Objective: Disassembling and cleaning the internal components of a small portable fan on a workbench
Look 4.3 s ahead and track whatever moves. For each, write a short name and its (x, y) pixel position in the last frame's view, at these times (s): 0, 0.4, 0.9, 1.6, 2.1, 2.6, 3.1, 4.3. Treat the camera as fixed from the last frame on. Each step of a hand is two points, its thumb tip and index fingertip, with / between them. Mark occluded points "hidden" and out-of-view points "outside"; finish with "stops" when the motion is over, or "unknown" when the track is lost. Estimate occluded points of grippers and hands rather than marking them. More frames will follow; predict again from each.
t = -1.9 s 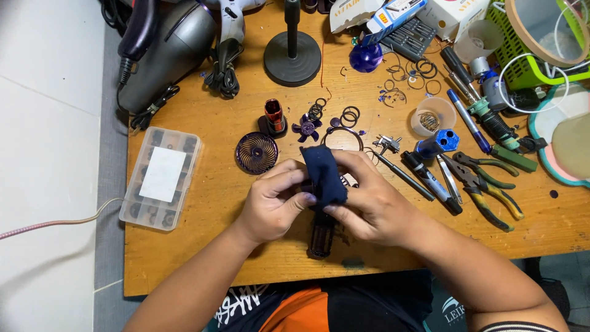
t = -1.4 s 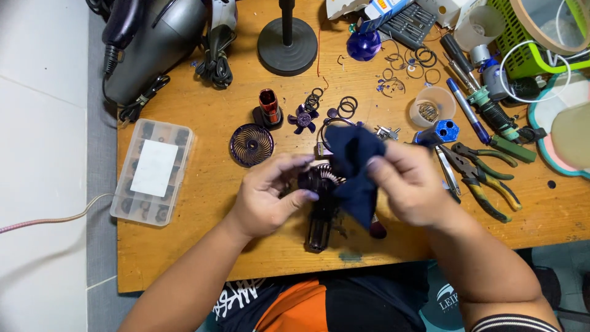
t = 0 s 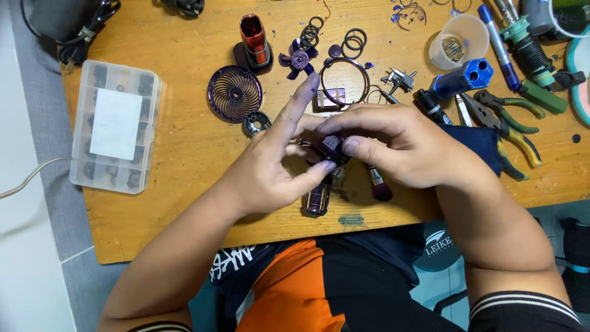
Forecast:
purple fan housing with handle: (319, 180) (319, 180) (327, 140) (318, 138) (322, 110) (324, 109) (329, 104) (326, 108)
small dark purple motor: (332, 149) (342, 132) (354, 112) (336, 135) (342, 125) (339, 125) (337, 127) (334, 131)
left hand: (328, 165)/(313, 81) (341, 161)/(338, 125) (321, 153)/(306, 116) (309, 145)/(304, 142) (316, 128)/(300, 119) (325, 142)/(305, 121) (332, 159)/(323, 93) (316, 152)/(319, 100)
right hand: (345, 144)/(322, 128) (333, 160)/(335, 132) (350, 135)/(372, 86) (337, 143)/(340, 127) (344, 136)/(351, 117) (337, 135)/(344, 110) (337, 136)/(347, 110) (331, 144)/(348, 119)

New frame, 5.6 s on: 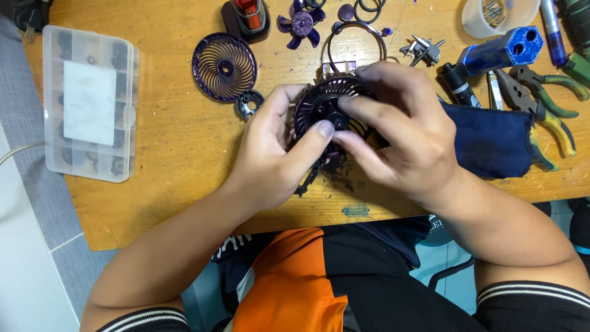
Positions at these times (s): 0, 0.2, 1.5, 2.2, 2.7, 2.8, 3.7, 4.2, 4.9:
purple fan housing with handle: (332, 118) (330, 109) (331, 116) (330, 115) (345, 112) (349, 115) (332, 106) (333, 114) (332, 107)
small dark purple motor: (336, 120) (333, 109) hidden (330, 119) (344, 122) (350, 120) (335, 113) (340, 117) (331, 106)
left hand: (329, 124)/(324, 96) (330, 126)/(312, 101) (332, 136)/(340, 109) (330, 129)/(332, 101) (332, 141)/(340, 110) (330, 148)/(313, 86) (332, 139)/(299, 100) (338, 139)/(305, 104) (326, 132)/(300, 94)
right hand: (337, 131)/(348, 98) (345, 121)/(349, 106) (347, 127)/(355, 116) (355, 124)/(363, 110) (359, 132)/(372, 71) (362, 137)/(378, 72) (351, 126)/(357, 113) (350, 129)/(360, 124) (358, 126)/(373, 107)

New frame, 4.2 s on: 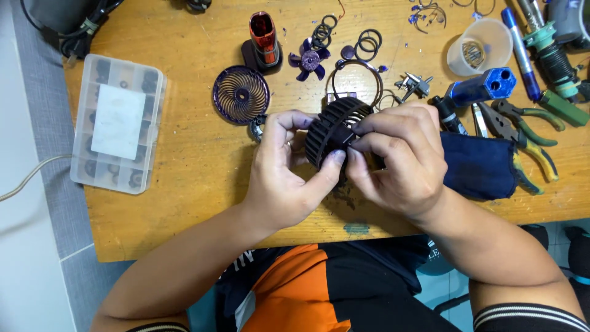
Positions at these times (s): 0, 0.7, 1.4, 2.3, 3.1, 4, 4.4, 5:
dark blue cloth: (478, 166) (478, 166) (478, 166) (478, 166) (478, 166) (465, 146) (443, 158) (437, 179)
purple fan housing with handle: (336, 134) (336, 129) (338, 134) (333, 166) (332, 159) (333, 150) stops
small dark purple motor: (342, 137) (332, 127) (335, 129) (337, 155) hidden (343, 132) stops
slim black screwdriver handle: hidden hidden hidden hidden (382, 110) (382, 110) (424, 112) (465, 110)
large thin purple ring: (356, 85) (356, 85) (356, 85) (356, 85) (354, 82) (377, 78) stops
left hand: (340, 157)/(312, 125) (330, 150)/(307, 118) (334, 150)/(326, 106) (328, 172)/(324, 133) (339, 203)/(329, 136) (340, 170)/(327, 124) (336, 158)/(336, 136) (336, 166)/(336, 149)
right hand: (351, 146)/(359, 143) (358, 145)/(371, 128) (351, 141)/(352, 126) (417, 82)/(415, 71) (371, 113)/(374, 92) (427, 168)/(421, 141) (458, 140)/(452, 130) (459, 114)/(449, 99)

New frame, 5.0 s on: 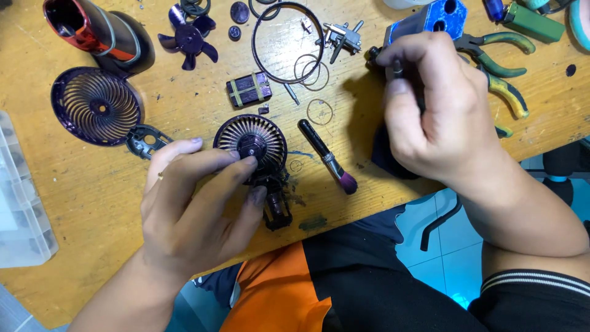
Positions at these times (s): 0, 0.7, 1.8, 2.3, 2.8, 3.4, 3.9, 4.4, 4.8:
dark blue cloth: (389, 155) (389, 155) (389, 155) (389, 155) (389, 155) (419, 157) (355, 136) stops
purple fan housing with handle: (254, 157) (254, 157) (254, 157) (261, 149) (235, 132) (217, 154) (210, 141) (187, 124) (187, 124)
bunch of metal screwdriver bits: (343, 38) (342, 37) (346, 38) (342, 99) (394, 73) (437, 111) (337, 148) (286, 172) (290, 163)
slim black screwdriver handle: (402, 74) hidden hidden hidden (452, 102) (519, 184) hidden hidden hidden
purple battery with bands: (249, 89) (249, 89) (249, 89) (249, 89) (240, 80) (229, 98) stops
left hand: (256, 184)/(249, 163) (251, 187)/(245, 170) (254, 187)/(246, 163) (293, 232)/(287, 146) (282, 213)/(260, 121) (380, 177)/(370, 158) (307, 211)/(303, 159) (278, 209)/(261, 150) (279, 177)/(270, 166)
right hand: (398, 78)/(383, 58) (368, 47)/(365, 34) (366, 47)/(359, 11) (364, 102)/(358, 67) (401, 89)/(426, 37) (448, 114)/(527, 64) (347, 165)/(368, 120) (303, 175)/(291, 146) (302, 172)/(299, 161)

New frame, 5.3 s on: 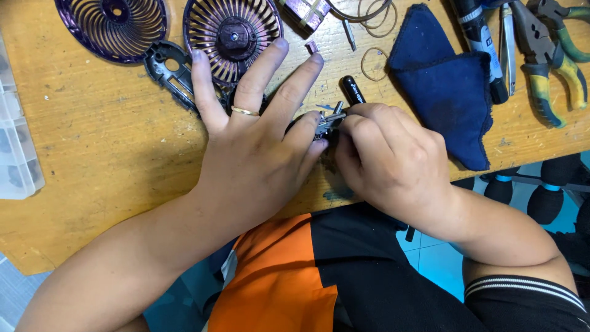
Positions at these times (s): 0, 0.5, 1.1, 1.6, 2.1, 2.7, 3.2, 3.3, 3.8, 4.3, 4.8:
bunch of metal screwdriver bits: (329, 122) (330, 123) (328, 118) (332, 126) (353, 129) (363, 123) (376, 126) (376, 125) (353, 150) (367, 133) (362, 135)
slim black screwdriver handle: hidden hidden hidden hidden hidden (431, 159) (442, 156) (445, 154) (444, 113) (441, 134) (438, 155)
single metal screwdriver bit: hidden hidden hidden (326, 151) (343, 176) (347, 193) (350, 208) (352, 211) (316, 163) (311, 177) (322, 182)
left hand: (320, 136)/(303, 134) (329, 141)/(314, 122) (330, 160)/(320, 158) (321, 151)/(308, 144) (328, 176)/(334, 171) (332, 180)/(330, 169) (330, 207)/(344, 197) (330, 209)/(345, 198) (298, 157)/(319, 158) (294, 169)/(315, 170) (305, 175)/(323, 180)
right hand: (348, 127)/(349, 125) (383, 123)/(384, 114) (354, 122)/(346, 107) (352, 119)/(358, 110) (371, 137)/(373, 131) (356, 140)/(388, 107) (369, 134)/(406, 113) (372, 132)/(411, 116) (378, 161)/(381, 161) (376, 131)/(381, 135) (364, 130)/(402, 136)

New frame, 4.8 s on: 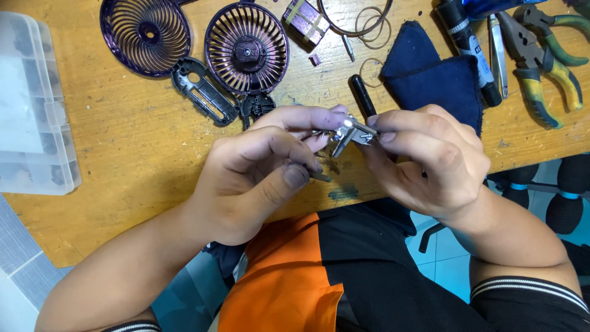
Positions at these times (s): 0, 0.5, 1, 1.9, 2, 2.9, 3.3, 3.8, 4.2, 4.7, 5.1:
dark blue cloth: (431, 78) (431, 78) (431, 78) (431, 78) (431, 78) (431, 78) (431, 78) (431, 78) (431, 78) (443, 77) (434, 80)
bunch of metal screwdriver bits: (351, 135) (344, 143) (333, 145) (325, 95) (330, 89) (330, 89) (330, 89) (330, 89) (330, 89) (341, 99) (334, 84)
slim black screwdriver handle: (425, 154) (423, 173) hidden hidden hidden hidden hidden hidden (399, 167) (474, 121) hidden
single metal screwdriver bit: (319, 175) (305, 173) (292, 152) (317, 142) (319, 141) (323, 148) (332, 154) (344, 170) (379, 158) (465, 94) hidden
left hand: (303, 168)/(320, 174) (289, 166)/(302, 175) (276, 149)/(294, 149) (307, 149)/(314, 141) (305, 150)/(311, 140) (307, 153)/(313, 145) (310, 158)/(318, 151) (322, 178)/(332, 161) (335, 167)/(330, 141) (302, 107)/(327, 74) (315, 96)/(323, 77)
right hand: (361, 134)/(392, 138) (364, 139)/(391, 145) (350, 160)/(373, 156) (368, 152)/(328, 112) (360, 156)/(322, 120) (355, 160)/(332, 130) (352, 166)/(335, 142) (351, 184)/(344, 172) (383, 181)/(388, 152) (460, 118)/(475, 92) (441, 104)/(462, 60)

